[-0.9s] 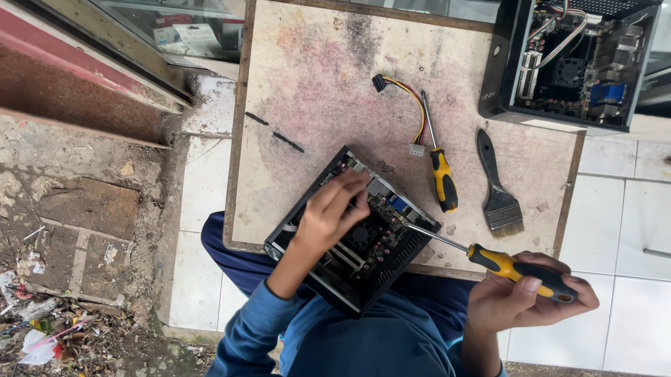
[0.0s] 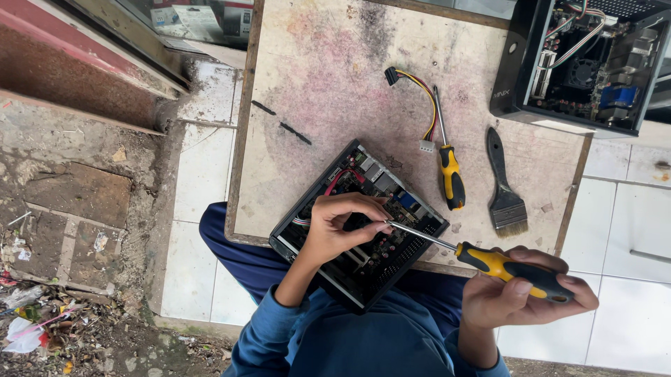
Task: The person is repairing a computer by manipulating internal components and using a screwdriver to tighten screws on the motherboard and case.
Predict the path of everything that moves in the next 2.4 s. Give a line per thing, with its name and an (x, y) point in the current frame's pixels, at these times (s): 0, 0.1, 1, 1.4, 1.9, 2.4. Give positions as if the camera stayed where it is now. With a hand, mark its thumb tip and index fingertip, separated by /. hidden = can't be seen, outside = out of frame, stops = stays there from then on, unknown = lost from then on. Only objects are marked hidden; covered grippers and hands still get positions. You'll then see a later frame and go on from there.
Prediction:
yellow and black screwdriver: (493, 264) (490, 263) (479, 263) (478, 259) (484, 249) (507, 256)
left hand: (386, 226)/(382, 222) (380, 224)/(381, 221) (386, 232)/(390, 220) (386, 244)/(374, 191) (352, 248)/(341, 237) (373, 206)/(380, 212)
right hand: (528, 279)/(561, 280) (521, 283)/(555, 281) (508, 281)/(542, 276) (508, 276)/(542, 272) (515, 262)/(545, 263) (542, 269)/(567, 272)

